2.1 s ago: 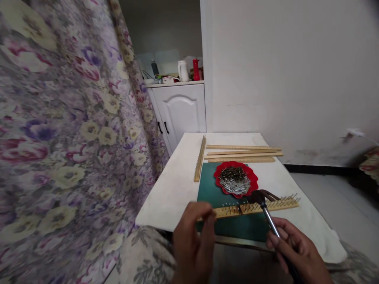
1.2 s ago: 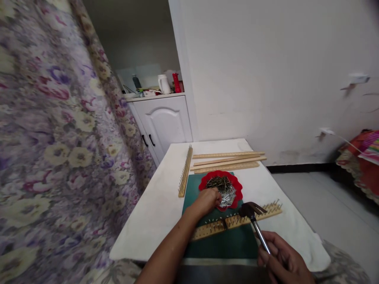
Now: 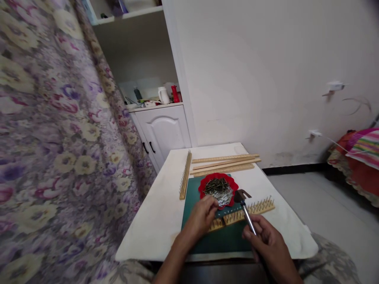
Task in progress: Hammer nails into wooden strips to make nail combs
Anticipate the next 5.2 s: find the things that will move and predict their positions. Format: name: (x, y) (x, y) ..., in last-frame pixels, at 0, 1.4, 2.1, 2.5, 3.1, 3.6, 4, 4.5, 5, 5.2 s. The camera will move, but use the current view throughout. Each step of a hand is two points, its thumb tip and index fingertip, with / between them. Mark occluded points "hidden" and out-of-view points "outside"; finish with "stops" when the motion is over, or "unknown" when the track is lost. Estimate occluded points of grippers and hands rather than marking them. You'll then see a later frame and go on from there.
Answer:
claw hammer with chrome shaft: (249, 220) (244, 241) (220, 242) (217, 244) (238, 237) stops
small metal nail: (217, 207) (206, 227) (207, 228) (206, 231) hidden hidden hidden hidden hidden hidden
left hand: (216, 209)/(219, 211) (204, 228)/(207, 230) (205, 230)/(208, 232) (204, 231)/(207, 233) (198, 216)/(196, 220) (197, 214)/(198, 215) (198, 214)/(200, 214) (202, 217)/(201, 218) (205, 220)/(205, 222) (205, 220)/(204, 222)
right hand: (244, 228)/(244, 221) (240, 251)/(240, 242) (221, 258)/(218, 252) (219, 260)/(217, 255) (237, 249)/(236, 243) stops

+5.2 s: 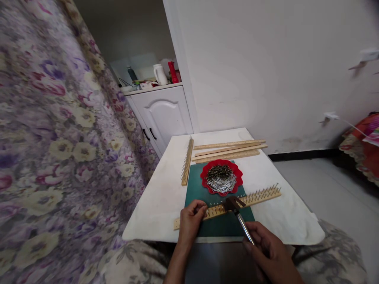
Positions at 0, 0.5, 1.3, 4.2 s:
claw hammer with chrome shaft: (243, 226) (242, 226) (218, 223) (259, 221)
left hand: (206, 207)/(206, 208) (206, 208)/(207, 209) (205, 211)/(208, 214) (214, 184)/(216, 187)
right hand: (243, 238)/(239, 229) (239, 240)/(237, 228) (217, 234)/(215, 229) (262, 234)/(258, 227)

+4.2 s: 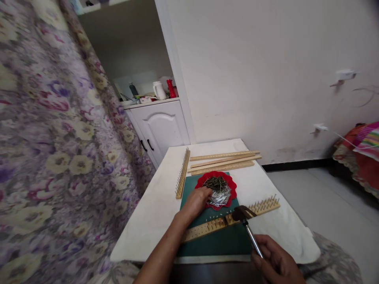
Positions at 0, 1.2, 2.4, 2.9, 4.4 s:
claw hammer with chrome shaft: (252, 237) (247, 248) (243, 246) (213, 242) hidden
small metal nail: hidden (202, 239) (205, 226) (206, 227) hidden
left hand: (208, 198)/(211, 200) (201, 239)/(203, 244) (203, 226)/(205, 229) (203, 228)/(204, 234) (214, 201)/(218, 201)
right hand: (254, 253)/(251, 244) (243, 265)/(242, 250) (240, 263)/(240, 250) (212, 257)/(210, 250) unknown

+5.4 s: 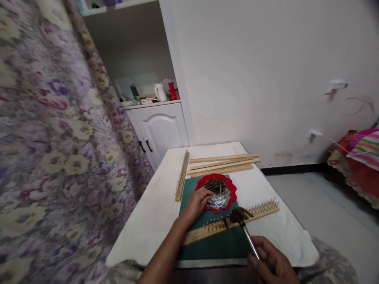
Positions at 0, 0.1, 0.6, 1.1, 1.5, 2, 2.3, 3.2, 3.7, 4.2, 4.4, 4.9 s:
claw hammer with chrome shaft: (249, 239) (248, 240) (242, 248) (243, 249) (243, 249) (217, 251) (217, 252) (247, 243) (251, 240) (255, 237) (257, 235) (247, 245)
small metal nail: (212, 195) (207, 196) (187, 217) (204, 232) (205, 231) (205, 233) (204, 233) hidden hidden hidden hidden hidden
small metal nail: hidden hidden hidden hidden hidden hidden hidden hidden hidden hidden (211, 195) (189, 220)
left hand: (209, 198)/(214, 198) (206, 198)/(209, 198) (188, 216)/(189, 217) (203, 234)/(205, 236) (204, 233)/(206, 236) (202, 233)/(206, 237) (202, 234)/(205, 239) (202, 209)/(205, 209) (212, 204)/(216, 207) (213, 201)/(215, 204) (210, 196)/(212, 199) (189, 220)/(188, 222)
right hand: (250, 254)/(246, 245) (247, 254)/(245, 246) (239, 262)/(238, 252) (242, 265)/(240, 253) (241, 263)/(239, 255) (217, 269)/(215, 263) (217, 271)/(214, 264) (249, 259)/(246, 250) unknown

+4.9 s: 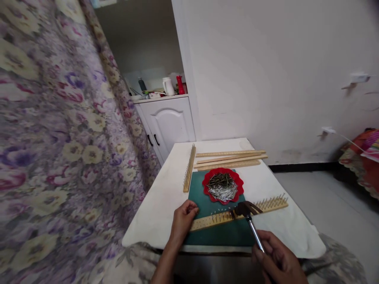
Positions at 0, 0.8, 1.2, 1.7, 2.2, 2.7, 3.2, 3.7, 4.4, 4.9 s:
claw hammer with chrome shaft: (255, 232) (252, 233) (249, 233) (251, 235) (250, 237) (225, 231) (218, 231) (236, 229) (250, 228) (259, 228)
small metal nail: (197, 208) (197, 212) (199, 214) (207, 215) (208, 217) (209, 218) (208, 219) (209, 218) hidden hidden
left hand: (198, 208)/(196, 210) (192, 210)/(193, 216) (200, 212)/(201, 208) (206, 215)/(207, 216) (206, 216)/(209, 218) (207, 218)/(209, 221) (206, 219)/(207, 224) (207, 220)/(209, 218) (213, 187)/(214, 192) (211, 188)/(212, 191)
right hand: (254, 246)/(252, 238) (251, 247)/(249, 239) (250, 248)/(247, 240) (252, 250)/(248, 241) (250, 251)/(248, 244) (224, 243)/(224, 238) (217, 242)/(216, 239) (235, 242)/(234, 235) unknown

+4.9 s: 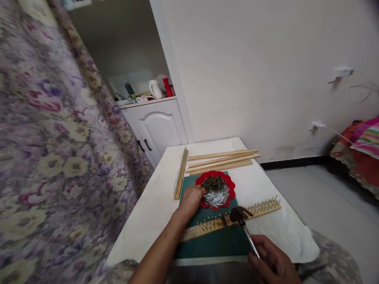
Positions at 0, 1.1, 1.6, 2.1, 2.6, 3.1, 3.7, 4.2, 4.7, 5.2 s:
claw hammer with chrome shaft: (249, 238) (237, 242) (238, 245) (239, 244) (217, 252) (207, 253) (233, 247) (236, 245) (239, 242) (242, 240)
small metal nail: hidden (230, 265) (195, 235) (199, 232) (200, 233) (198, 236) (197, 233) hidden hidden hidden
left hand: (202, 195)/(203, 198) (227, 264)/(225, 263) (193, 234)/(195, 239) (197, 232)/(200, 236) (198, 233)/(202, 237) (196, 236)/(198, 243) (194, 234)/(198, 235) (208, 203)/(211, 204) (209, 201)/(212, 203) (202, 203)/(205, 201)
right hand: (251, 253)/(246, 245) (232, 262)/(234, 246) (236, 261)/(237, 249) (237, 260)/(237, 249) (218, 275)/(217, 266) (208, 276)/(204, 265) (232, 263)/(232, 254) unknown

